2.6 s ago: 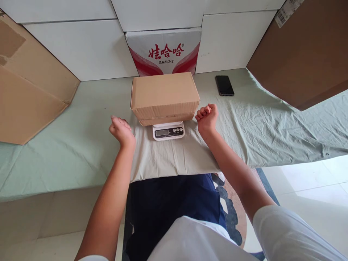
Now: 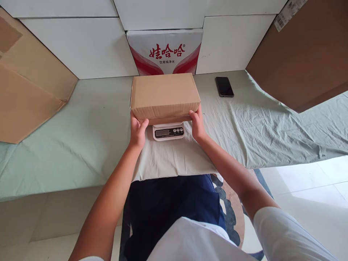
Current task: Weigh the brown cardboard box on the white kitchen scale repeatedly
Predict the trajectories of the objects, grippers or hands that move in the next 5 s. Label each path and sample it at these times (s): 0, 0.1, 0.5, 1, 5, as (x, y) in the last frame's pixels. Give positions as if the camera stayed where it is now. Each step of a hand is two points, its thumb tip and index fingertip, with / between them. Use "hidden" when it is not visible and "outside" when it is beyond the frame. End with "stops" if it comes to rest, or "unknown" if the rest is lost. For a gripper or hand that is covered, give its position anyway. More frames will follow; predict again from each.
small brown cardboard box: (165, 98) (165, 98) (165, 98) (164, 98) (163, 81)
left hand: (148, 120)/(143, 107) (148, 120)/(143, 107) (145, 118)/(140, 111) (148, 117)/(140, 110) (140, 85)/(144, 86)
right hand: (189, 110)/(189, 97) (189, 111)/(189, 97) (189, 111)/(189, 97) (188, 111)/(188, 97) (184, 80)/(181, 78)

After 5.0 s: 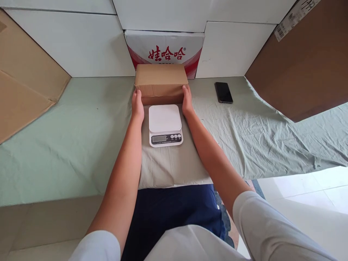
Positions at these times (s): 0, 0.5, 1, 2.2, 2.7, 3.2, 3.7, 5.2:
small brown cardboard box: (162, 83) (162, 82) (162, 84) (161, 83) (156, 72) (162, 101) stops
left hand: (137, 87)/(142, 88) (139, 88)/(144, 88) (140, 87)/(144, 88) (135, 89)/(142, 85) (130, 85)/(134, 79) (131, 133)/(132, 114) (135, 130)/(135, 112) (136, 129)/(136, 111)
right hand: (184, 84)/(180, 81) (184, 85)/(180, 82) (184, 83)/(179, 81) (180, 86)/(179, 80) (179, 78)/(179, 68) (187, 120)/(189, 101) stops

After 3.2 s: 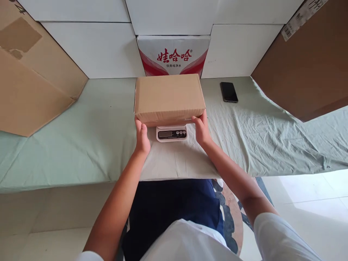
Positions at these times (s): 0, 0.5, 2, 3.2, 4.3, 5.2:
left hand: (141, 127)/(142, 111) (144, 125)/(144, 109) (145, 124)/(145, 109) (133, 120)/(140, 105) (135, 118)/(146, 108) (124, 118)/(141, 108)
right hand: (192, 117)/(194, 100) (193, 115)/(194, 100) (191, 116)/(195, 99) (213, 106)/(210, 96) (211, 106)/(205, 98) unknown

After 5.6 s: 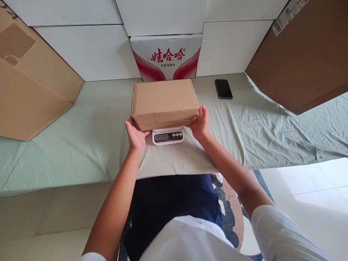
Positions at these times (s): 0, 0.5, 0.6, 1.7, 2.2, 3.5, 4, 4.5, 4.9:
small brown cardboard box: (165, 104) (165, 104) (167, 103) (163, 86) (164, 86) (163, 86) (164, 86) (162, 72) (163, 97)
left hand: (118, 122)/(136, 111) (124, 124)/(138, 110) (132, 124)/(144, 111) (135, 90)/(146, 89) (135, 90)/(146, 86) (132, 91)/(144, 86) (133, 90)/(147, 87) (130, 88)/(139, 81) (128, 119)/(137, 111)
right hand: (204, 105)/(193, 98) (205, 107)/(196, 97) (204, 108)/(193, 97) (185, 88)/(183, 79) (184, 87)/(182, 81) (188, 91)/(192, 87) (185, 91)/(183, 85) (184, 83)/(189, 69) (184, 116)/(192, 96)

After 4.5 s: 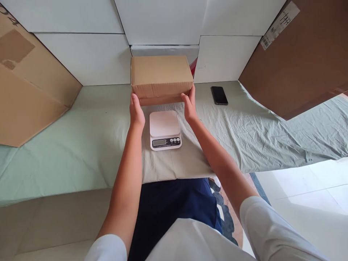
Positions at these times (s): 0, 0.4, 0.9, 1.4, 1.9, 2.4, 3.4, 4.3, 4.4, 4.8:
small brown cardboard box: (162, 79) (163, 103) (162, 109) (163, 110) (162, 110) (163, 110) (163, 110) (163, 90) stops
left hand: (131, 94)/(139, 87) (129, 124)/(137, 116) (130, 128)/(136, 121) (127, 127)/(139, 116) (122, 130)/(139, 117) (109, 129)/(126, 113) (118, 127)/(138, 113) (132, 92)/(145, 88) stops
right hand: (184, 90)/(187, 77) (184, 122)/(191, 102) (184, 126)/(190, 108) (185, 128)/(190, 110) (186, 127)/(190, 112) (199, 118)/(198, 108) (196, 116)/(191, 104) (187, 90)/(183, 85) stops

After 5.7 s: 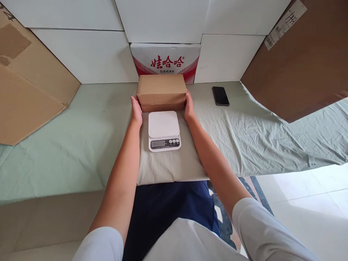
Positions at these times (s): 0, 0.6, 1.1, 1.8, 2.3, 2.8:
left hand: (129, 96)/(145, 91) (132, 96)/(147, 92) (132, 96)/(146, 92) (134, 96)/(146, 93) (130, 98)/(141, 95) (121, 115)/(133, 99)
right hand: (188, 92)/(183, 86) (185, 94)/(180, 87) (185, 95)/(180, 88) (183, 95)/(181, 86) (180, 97)/(178, 86) (190, 107)/(187, 91)

